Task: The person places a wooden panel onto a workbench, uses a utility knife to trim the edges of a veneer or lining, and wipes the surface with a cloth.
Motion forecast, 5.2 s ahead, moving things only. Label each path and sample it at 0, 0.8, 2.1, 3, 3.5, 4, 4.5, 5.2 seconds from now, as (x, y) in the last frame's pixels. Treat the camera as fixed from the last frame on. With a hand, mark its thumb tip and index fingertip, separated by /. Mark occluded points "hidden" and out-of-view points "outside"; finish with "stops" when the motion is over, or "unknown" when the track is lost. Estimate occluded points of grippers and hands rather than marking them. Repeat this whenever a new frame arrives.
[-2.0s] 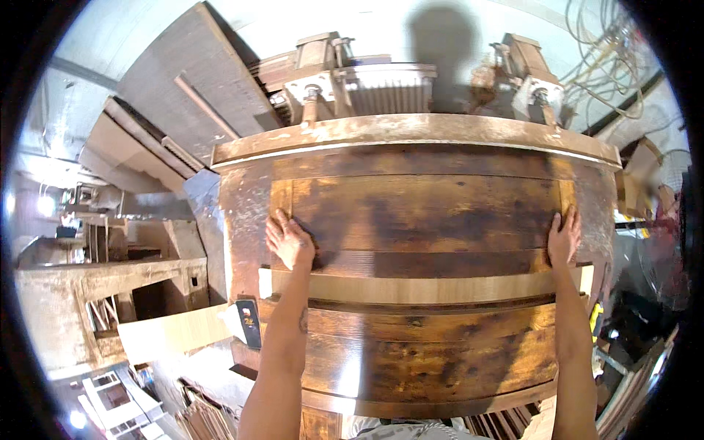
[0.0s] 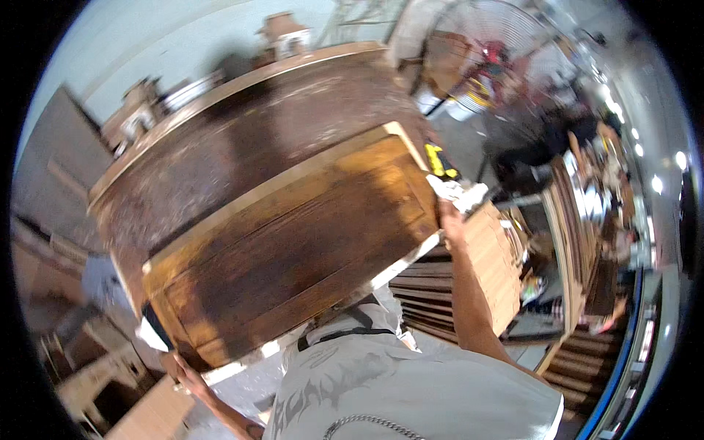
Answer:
dark stained wooden door panel: (303, 253) (293, 245) (241, 291) (241, 286) (241, 287) (246, 282) (293, 245) (305, 241)
white wiping cloth: (460, 195) (443, 196) (161, 260) (160, 257) (163, 255) (239, 167) (471, 210) (437, 169)
left hand: (176, 355)/(177, 355) (175, 354)/(166, 350) (162, 311)/(171, 314) (162, 311)/(174, 319) (165, 310)/(174, 316) (165, 288)/(157, 297) (142, 297)/(147, 307) (143, 299)/(148, 301)
right hand: (444, 216)/(443, 201) (439, 205)/(441, 196) (166, 288)/(160, 261) (160, 298)/(162, 264) (156, 295)/(166, 274) (252, 137)/(258, 130) (502, 171)/(508, 171) (410, 194)/(416, 195)

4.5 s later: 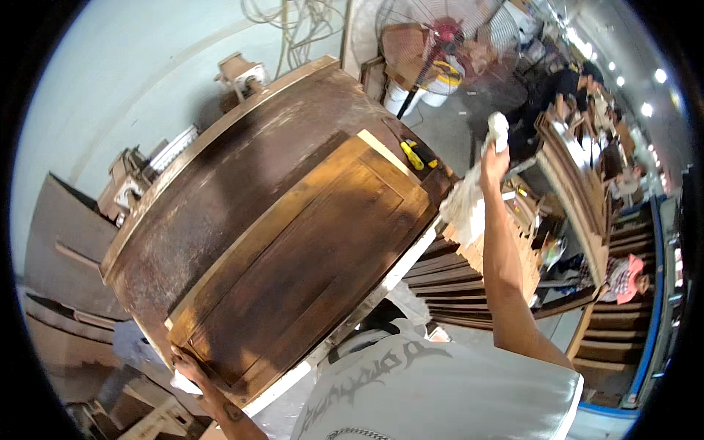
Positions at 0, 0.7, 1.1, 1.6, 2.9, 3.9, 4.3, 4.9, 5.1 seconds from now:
dark stained wooden door panel: (303, 269) (308, 265) (291, 263) (315, 265) (294, 284) stops
dark stained wooden door panel: hidden hidden hidden hidden (616, 289) (232, 201) (245, 211) (229, 201) (226, 199)
white wiping cloth: (471, 192) (429, 158) stops
left hand: (174, 344)/(181, 353) (175, 346)/(181, 347) (177, 350)/(177, 346) (190, 335)/(190, 339) (558, 337)/(556, 322) (239, 236)/(246, 230) (203, 237)/(216, 244) (167, 268)/(155, 272) (168, 275)/(156, 281)
right hand: (491, 143)/(497, 142) (403, 193)/(412, 191) (411, 176)/(417, 189) (430, 199)/(429, 210) (655, 307)/(652, 279) (354, 119)/(384, 113) (321, 128)/(337, 113) (330, 132)/(339, 119) (323, 134)/(332, 122)

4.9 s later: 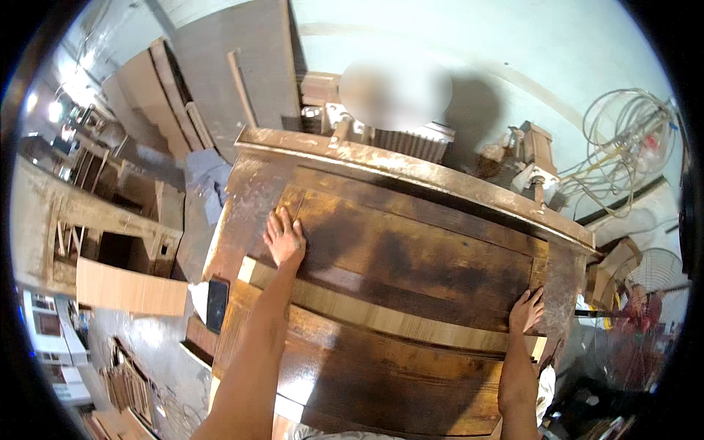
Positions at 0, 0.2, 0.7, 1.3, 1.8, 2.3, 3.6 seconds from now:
left hand: (296, 224)/(282, 210) (290, 228)/(274, 216) (289, 227)/(274, 214) (295, 230)/(279, 216) (297, 229)/(281, 216) (294, 228)/(277, 216) (287, 217)/(267, 207)

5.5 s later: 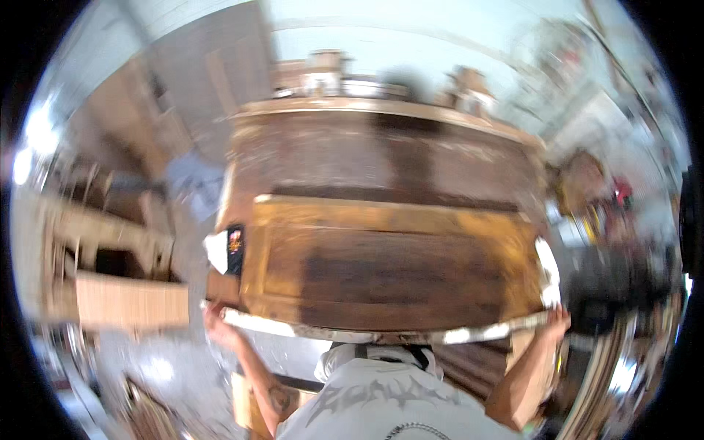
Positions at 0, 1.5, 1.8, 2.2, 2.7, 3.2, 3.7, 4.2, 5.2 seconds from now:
dark stained wooden door panel: hidden hidden hidden (496, 433) (593, 407) (430, 224) (384, 162) (385, 172) (401, 167)
left hand: (213, 308)/(219, 304) (372, 268)/(367, 259) (497, 328)/(497, 329) outside/(469, 430) outside/(538, 436) (391, 264)/(409, 256) (365, 172)/(378, 181) (287, 170)/(271, 166) (282, 172)/(266, 167)
right hand: (565, 312)/(564, 305) (429, 378)/(427, 374) (446, 433)/(442, 433) (509, 434)/(501, 425) unknown

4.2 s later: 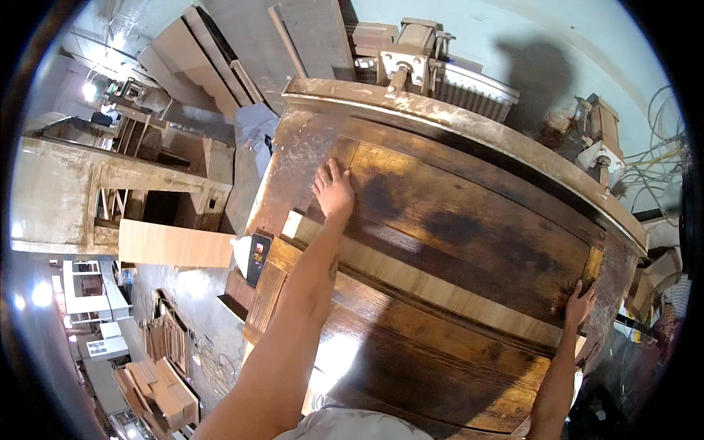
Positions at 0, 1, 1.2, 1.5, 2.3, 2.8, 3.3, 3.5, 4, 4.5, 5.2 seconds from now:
dark stained wooden door panel: (468, 220) (488, 225) (489, 229) (483, 226) (467, 220) (471, 221) (468, 222) (461, 208) (471, 201) (476, 194) (470, 201)
left hand: (346, 173)/(329, 161) (340, 173)/(322, 160) (342, 173)/(324, 160) (341, 176)/(322, 164) (349, 176)/(328, 164) (351, 176)/(330, 163) (353, 176)/(331, 163) (332, 186)/(320, 172) (277, 329)/(250, 316) (272, 325)/(258, 318) (308, 167)/(285, 159)
right hand: (581, 283)/(596, 283) (574, 285)/(589, 288) (576, 285)/(592, 288) (574, 282)/(589, 284) (580, 285)/(594, 285) (580, 286)/(595, 286) (581, 286)/(595, 285) (582, 279)/(595, 279) (590, 271)/(602, 273) (590, 272)/(603, 274) (586, 278)/(599, 278)

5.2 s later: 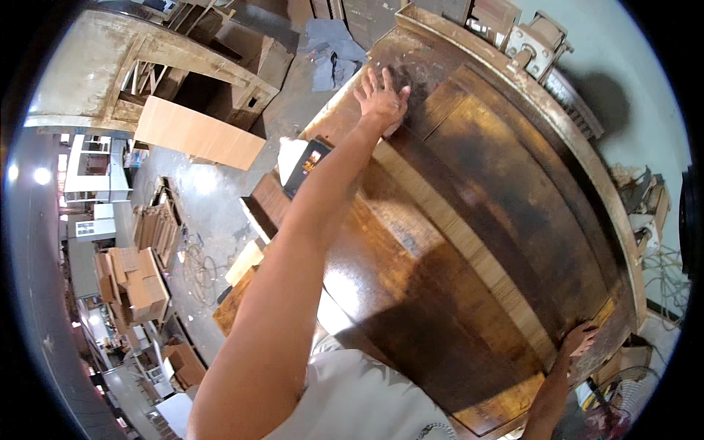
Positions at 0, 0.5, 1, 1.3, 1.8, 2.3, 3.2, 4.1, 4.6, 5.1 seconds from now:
dark stained wooden door panel: (523, 198) (530, 195) (527, 201) (522, 226) (518, 234) (538, 246) (544, 235) (459, 373) (425, 325) (444, 345)
left hand: (404, 93)/(379, 76) (434, 109)/(416, 103) (460, 104)/(437, 87) (446, 120)/(433, 86) (434, 101)/(420, 74) (441, 105)/(427, 79) (447, 75)/(441, 70) (240, 188)/(269, 182) (259, 221)/(275, 212) (271, 211)/(278, 202)
right hand: (589, 321)/(599, 328) (592, 319)/(599, 327) (589, 322)/(598, 329) (588, 322)/(596, 329) (590, 318)/(598, 329) (586, 320)/(595, 331) (608, 293)/(606, 312) outside outside/(491, 437) outside/(490, 439)

